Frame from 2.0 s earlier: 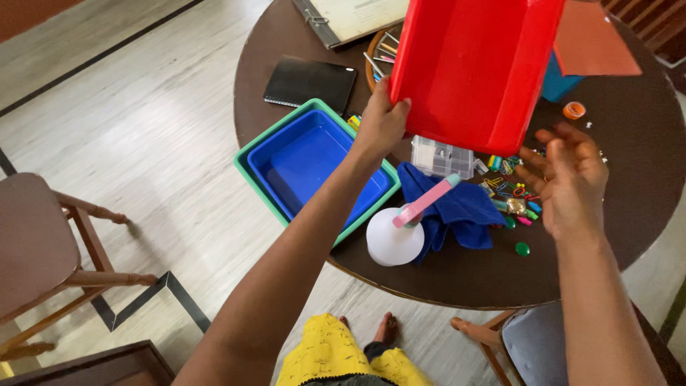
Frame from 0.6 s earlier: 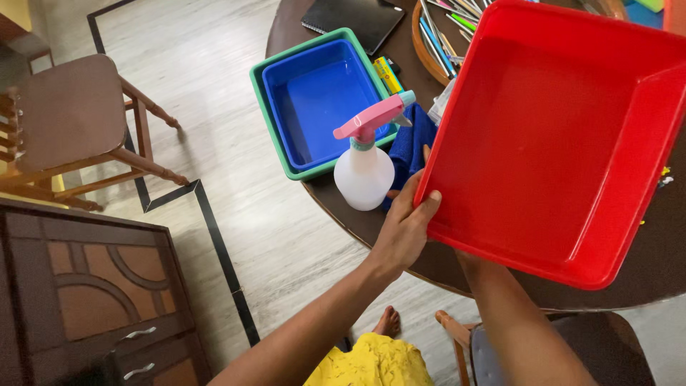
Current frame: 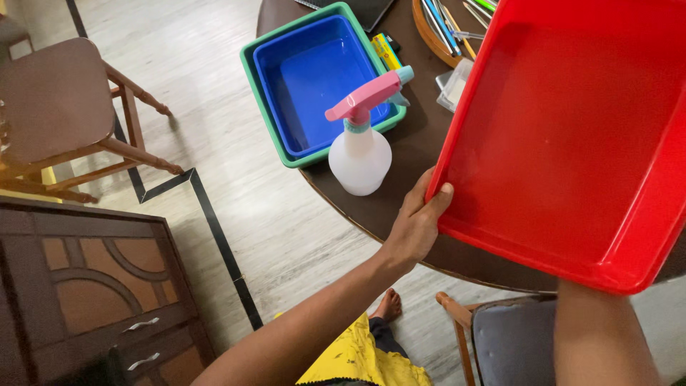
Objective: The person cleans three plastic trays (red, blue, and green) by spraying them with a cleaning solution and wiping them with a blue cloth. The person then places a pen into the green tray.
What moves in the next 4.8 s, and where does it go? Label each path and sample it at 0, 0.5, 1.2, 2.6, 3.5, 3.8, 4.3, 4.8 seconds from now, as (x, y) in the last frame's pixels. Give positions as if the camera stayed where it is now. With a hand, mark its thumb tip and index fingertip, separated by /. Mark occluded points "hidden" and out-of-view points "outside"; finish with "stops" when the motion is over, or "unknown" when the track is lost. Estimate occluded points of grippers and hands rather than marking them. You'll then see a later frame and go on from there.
red plastic tray: (573, 139) (502, 201) (482, 191) (473, 190) stops
blue cloth: (571, 187) (683, 222) (616, 188) (560, 142) (601, 155) (636, 170) (613, 159) (544, 138)
spray bottle with pink trigger: (360, 145) (360, 145) (360, 145) (361, 151) (335, 188) (344, 183) (365, 168) (378, 137)
left hand: (449, 185)/(457, 167) (421, 229)/(424, 215) (421, 225)/(405, 209) (391, 150)/(389, 79) (403, 221)/(412, 197) (414, 217)/(426, 193) (406, 174)/(423, 135) (382, 155)/(349, 91)
right hand: (618, 163)/(604, 144) outside (604, 212)/(654, 187) (572, 172)/(619, 140) (620, 202)/(663, 168) (655, 199)/(665, 182) (625, 196)/(659, 159) (563, 166)/(568, 131)

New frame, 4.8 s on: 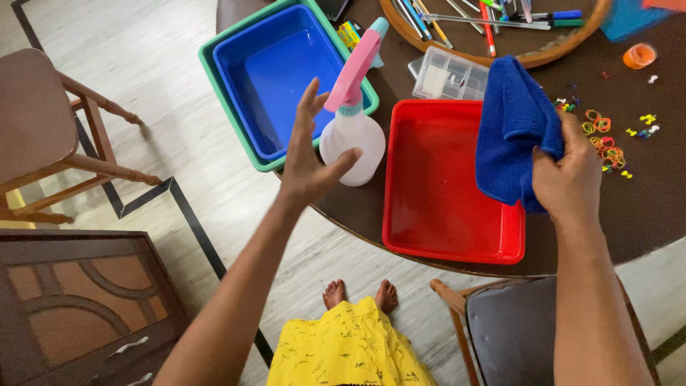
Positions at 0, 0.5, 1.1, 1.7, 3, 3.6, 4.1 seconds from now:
red plastic tray: (452, 182) (467, 183) (484, 218) (508, 211) (529, 180) (566, 178) (552, 182)
blue cloth: (517, 134) (441, 146) (481, 168) (496, 206) (516, 258) (508, 243) (547, 235)
left hand: (355, 155)/(312, 90) (405, 222)/(393, 215) (416, 248)/(420, 198) (441, 228)/(437, 186) (447, 199)/(444, 162) (481, 202)/(481, 165) (472, 198)/(471, 163)
right hand: (542, 149)/(545, 112) (464, 170)/(461, 129) (479, 202)/(493, 151) (515, 251)/(516, 193) (505, 293)/(491, 259) (486, 282)/(484, 247) (533, 275)/(524, 238)

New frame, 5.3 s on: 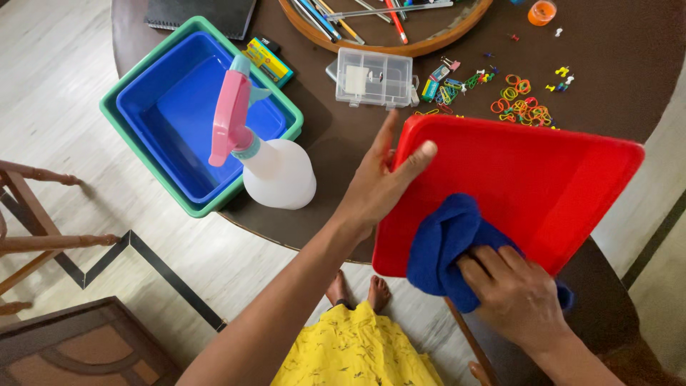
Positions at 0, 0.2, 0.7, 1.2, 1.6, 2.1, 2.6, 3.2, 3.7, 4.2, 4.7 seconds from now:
red plastic tray: (504, 193) (473, 170) (510, 191) (513, 189) (538, 186) (499, 169) (493, 195) (475, 184) (500, 159) (565, 141) (603, 196)
blue cloth: (456, 249) (459, 220) (460, 213) (535, 190) (481, 207) (490, 215) (498, 186) (629, 166) (661, 208) (528, 272) hidden
left hand: (424, 155)/(391, 123) (424, 173)/(397, 134) (452, 177)/(424, 133) (458, 186)/(423, 139) (475, 186)/(435, 137) (436, 167)/(400, 131) (441, 198)/(407, 142) (416, 195)/(397, 125) (405, 162)/(390, 125) (431, 203)/(436, 184) (453, 204)/(463, 182)
right hand: (457, 284)/(462, 255) (470, 263)/(481, 244) (474, 253)/(473, 228) (542, 228)/(545, 194) (495, 236)/(492, 211) (511, 229)/(502, 217) (532, 206)/(531, 190) (654, 154)/(652, 152) (656, 211)/(635, 184) (514, 236)/(499, 218) (514, 225)/(504, 207)

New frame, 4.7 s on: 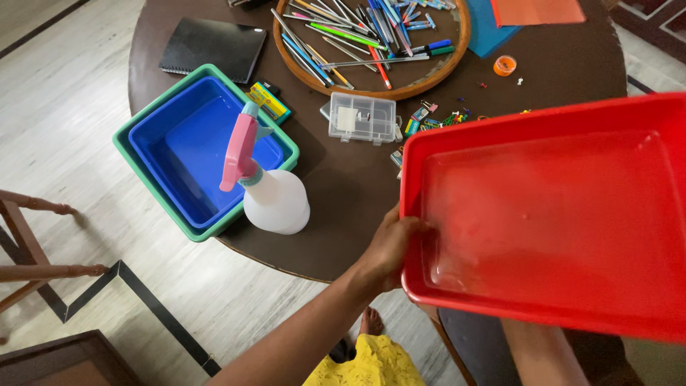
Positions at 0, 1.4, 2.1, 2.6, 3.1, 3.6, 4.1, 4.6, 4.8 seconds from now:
red plastic tray: (552, 214) (434, 155) (548, 113) (561, 95) (583, 101) (573, 102) (573, 102) (556, 95) (556, 95)
blue cloth: hidden (408, 273) (383, 242) stops
left hand: (425, 225)/(434, 205) (362, 191)/(360, 181) (428, 205)/(417, 186) (429, 210)/(419, 191) (425, 208)/(420, 189) (425, 215)/(418, 193) (427, 209)/(419, 187) (422, 203)/(414, 182) (415, 204)/(411, 186)
right hand: (481, 244)/(473, 228) (444, 243)/(436, 203) (569, 163)/(574, 152) (594, 119)/(574, 110) (610, 130)/(598, 129) (611, 130)/(599, 132) (613, 131)/(603, 137) (577, 160)/(611, 155) (516, 172)/(554, 147)

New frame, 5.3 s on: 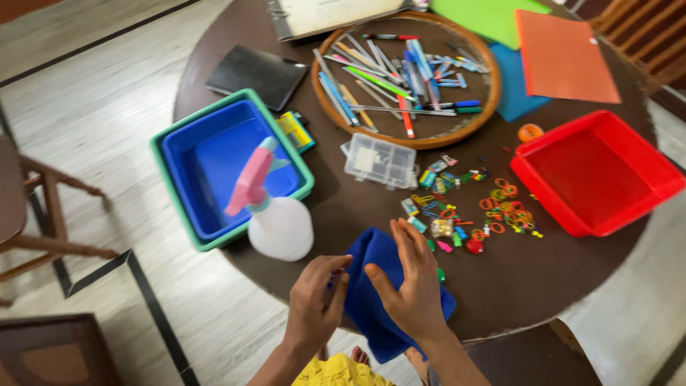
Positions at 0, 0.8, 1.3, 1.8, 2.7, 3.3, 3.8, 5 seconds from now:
blue plastic tray: (227, 168) (227, 168) (228, 164) (231, 161) (234, 86) (392, 93) (484, 182) (404, 154)
blue cloth: (388, 295) (388, 295) (388, 295) (388, 295) (388, 295) (388, 295) (388, 295) (441, 289)
left hand: (344, 277)/(346, 260) (221, 207)/(211, 194) (226, 203)/(215, 193) (227, 202)/(216, 190) (183, 155)/(189, 135) (239, 86)/(243, 62) (415, 199)/(401, 168) (356, 190)/(327, 153)
right hand: (367, 266)/(396, 222) (296, 162)/(305, 149) (282, 179)/(287, 154) (291, 168)/(295, 156) (311, 126)/(316, 113) (451, 163)/(457, 151) (530, 277)/(541, 262) (464, 309)/(473, 283)

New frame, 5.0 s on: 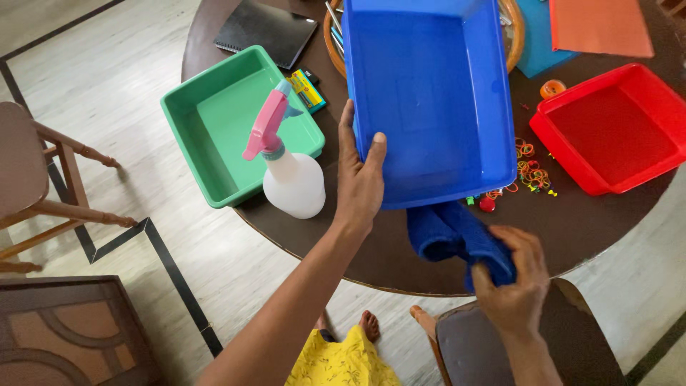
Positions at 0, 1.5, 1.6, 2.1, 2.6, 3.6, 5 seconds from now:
blue plastic tray: (431, 96) (405, 153) (403, 154) (401, 154) (438, 150) (459, 174) (446, 162)
blue cloth: (459, 240) (453, 254) (452, 254) (451, 256) (480, 256) (496, 278) (489, 277)
spray bottle with pink trigger: (288, 174) (288, 174) (288, 174) (278, 168) (250, 178) (276, 195) (267, 165)
left hand: (380, 135)/(350, 99) (283, 163)/(257, 93) (275, 157)/(254, 83) (288, 144)/(289, 95) (324, 181)/(326, 170) (340, 192)/(358, 176) (279, 132)/(274, 98)
right hand: (485, 253)/(496, 226) (441, 246)/(445, 219) (440, 245)/(443, 219) (436, 246)/(439, 220) (474, 249)/(480, 220) (496, 274)/(505, 242) (478, 267)/(484, 237)

